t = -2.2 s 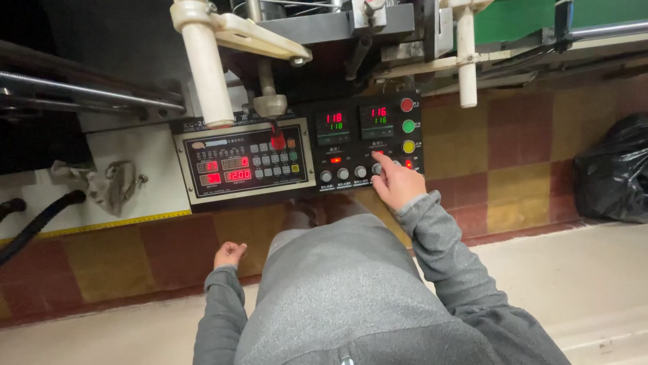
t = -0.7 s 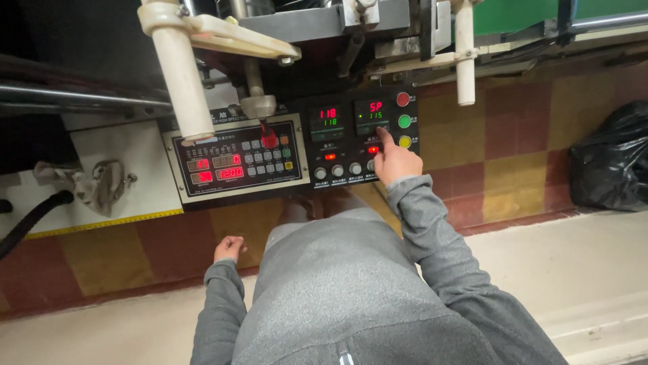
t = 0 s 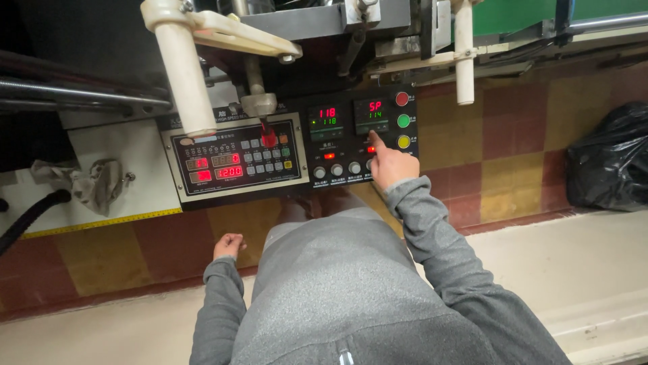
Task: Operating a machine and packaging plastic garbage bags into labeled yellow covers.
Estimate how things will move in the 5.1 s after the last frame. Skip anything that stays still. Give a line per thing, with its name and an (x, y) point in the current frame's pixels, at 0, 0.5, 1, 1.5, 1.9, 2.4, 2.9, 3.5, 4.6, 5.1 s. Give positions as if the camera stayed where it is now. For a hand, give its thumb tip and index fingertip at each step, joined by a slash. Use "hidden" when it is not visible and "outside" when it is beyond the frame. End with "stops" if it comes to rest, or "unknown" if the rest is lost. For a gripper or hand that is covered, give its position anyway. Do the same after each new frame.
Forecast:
left hand: (241, 232)/(242, 235) (240, 231)/(241, 233) (245, 233)/(240, 234) (227, 233)/(225, 244) (226, 237)/(227, 240) (290, 233)/(290, 231) (440, 201)/(439, 201) outside outside outside
right hand: (376, 158)/(373, 130) (372, 156)/(368, 126) (373, 158)/(371, 128) (364, 156)/(369, 130) (363, 156)/(370, 127) (482, 246)/(490, 238) (544, 250)/(543, 244) (596, 217)/(590, 219) outside outside

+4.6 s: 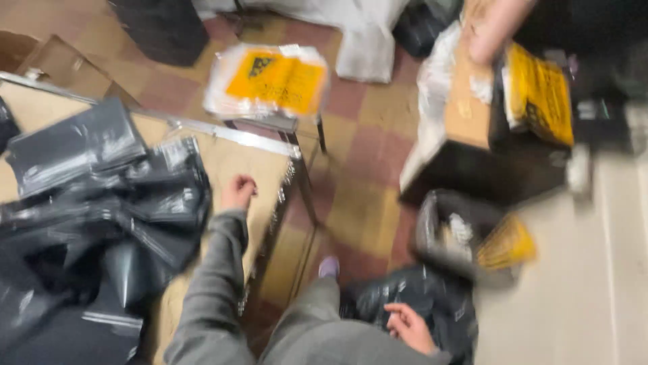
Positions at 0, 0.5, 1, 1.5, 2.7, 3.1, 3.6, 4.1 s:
yellow printed plastic cover: (271, 81) (271, 81) (271, 81) (277, 99) (274, 63) (265, 23) (174, 59) (113, 180)
folded black garbage bag bundle: (76, 148) (76, 148) (76, 148) (76, 148) (76, 148) (106, 140) (132, 167) (72, 71)
left hand: (252, 177)/(252, 174) (285, 82)/(283, 83) (272, 64)/(270, 69) (228, 64)/(225, 75) (277, 49)/(279, 51) (261, 2)/outside (129, 59)/(121, 61) (91, 128)/(92, 133)
right hand: (390, 309)/(384, 300) (410, 151)/(403, 151) outside/(353, 1) outside (112, 29)/(116, 36) (59, 132)/(25, 142) (82, 156)/(82, 167) (37, 40)/(44, 51)

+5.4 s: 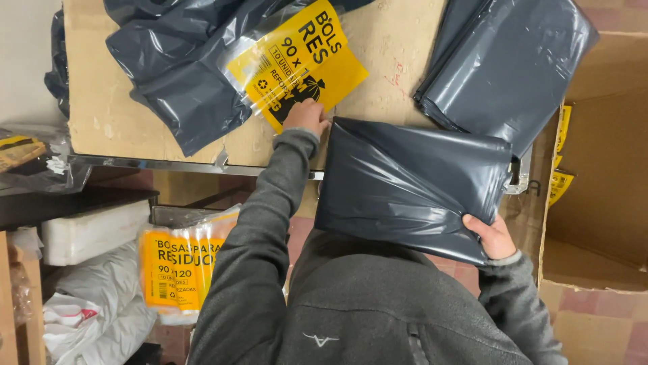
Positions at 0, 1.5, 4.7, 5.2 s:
yellow printed plastic cover: (296, 67) (289, 67) outside (644, 171)
folded black garbage bag bundle: (413, 189) (396, 134) hidden hidden
left hand: (326, 121)/(321, 118) (282, 131)/(276, 125) (573, 226)/(559, 239) (494, 185)/(496, 181)
right hand: (468, 217)/(464, 204) (419, 183)/(424, 169) outside (594, 159)/(594, 156)

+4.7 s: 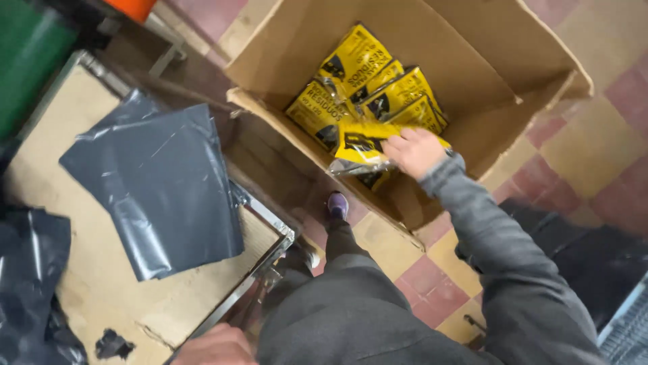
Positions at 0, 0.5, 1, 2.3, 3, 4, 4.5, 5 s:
yellow printed plastic cover: (377, 145) (343, 143) hidden hidden hidden hidden hidden hidden
yellow printed plastic cover: outside outside outside outside outside (65, 301) (93, 286) (92, 282)
folded black garbage bag bundle: (172, 193) (172, 193) (187, 185) (129, 300) (181, 249) (179, 352) stops
left hand: (239, 348)/outside (178, 359)/(178, 353) outside outside outside (131, 279)/(130, 273) (149, 282)/(148, 280) (147, 283)/(146, 279)
right hand: (394, 158)/(389, 149) (310, 165)/(311, 159) (245, 171)/(259, 159) (190, 262)/(181, 253) (213, 211)/(211, 205) (261, 310)/(256, 283) (256, 307)/(253, 280) (247, 308)/(242, 285)

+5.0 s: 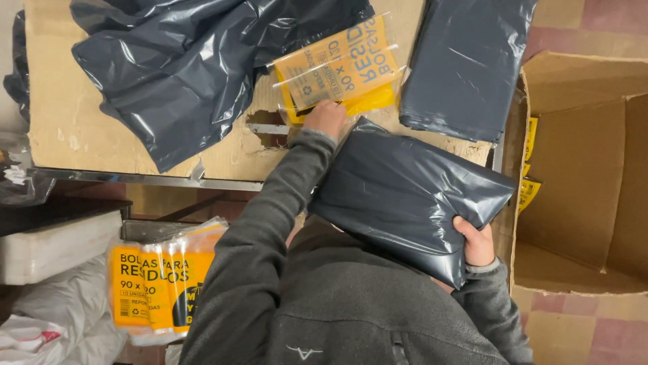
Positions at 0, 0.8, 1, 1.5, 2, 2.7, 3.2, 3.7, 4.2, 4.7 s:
yellow printed plastic cover: (336, 73) (339, 70) (335, 73) (334, 69) (328, 70) (322, 71) (320, 73) (324, 73) (312, 75) (319, 72)
folded black garbage bag bundle: (410, 198) (418, 200) (420, 200) (413, 198) (414, 192) (412, 198) (413, 186) (418, 198) (408, 171) (404, 162)
left hand: (344, 118)/(340, 115) (343, 117)/(338, 108) (344, 123)/(339, 115) (351, 121)/(347, 116) (345, 115)/(346, 110) (335, 116)/(339, 102) (330, 124)/(329, 114) (330, 126)/(334, 113) (323, 126)/(327, 109) (317, 114)/(315, 117)
right hand: (458, 220)/(456, 200) (464, 223)/(464, 201) (470, 227)/(469, 202) (461, 221)/(460, 200) (461, 215)/(461, 193) (464, 209)/(461, 186) (464, 194)/(459, 174) (471, 201)/(464, 180) (461, 178)/(460, 159) (461, 175)/(457, 158)

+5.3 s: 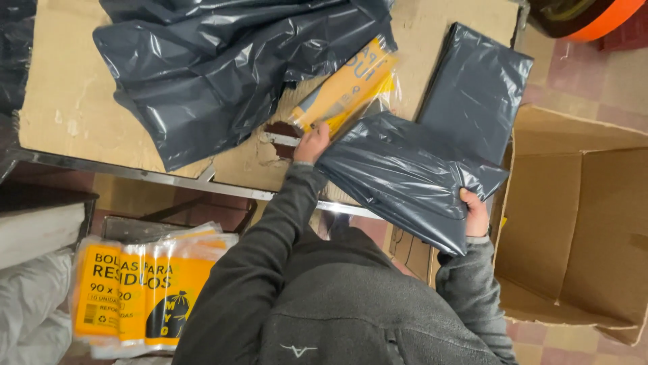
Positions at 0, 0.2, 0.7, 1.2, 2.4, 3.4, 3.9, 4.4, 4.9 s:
yellow printed plastic cover: (346, 91) (338, 93) (343, 90) (343, 93) (361, 126) outside outside (604, 236) hidden
folded black garbage bag bundle: (407, 177) (400, 168) (377, 168) (369, 167) (354, 197) outside hidden hidden hidden
left hand: (322, 135)/(321, 129) (313, 152)/(311, 128) (294, 128)/(291, 120) (290, 126)/(286, 124) (302, 173)/(299, 171) unknown
right hand: (464, 192)/(455, 179) (453, 189)/(456, 177) (404, 200)/(407, 190) (399, 207)/(384, 197) (405, 169)/(403, 174) outside outside (597, 251)/(600, 242) (480, 116)/(479, 110)

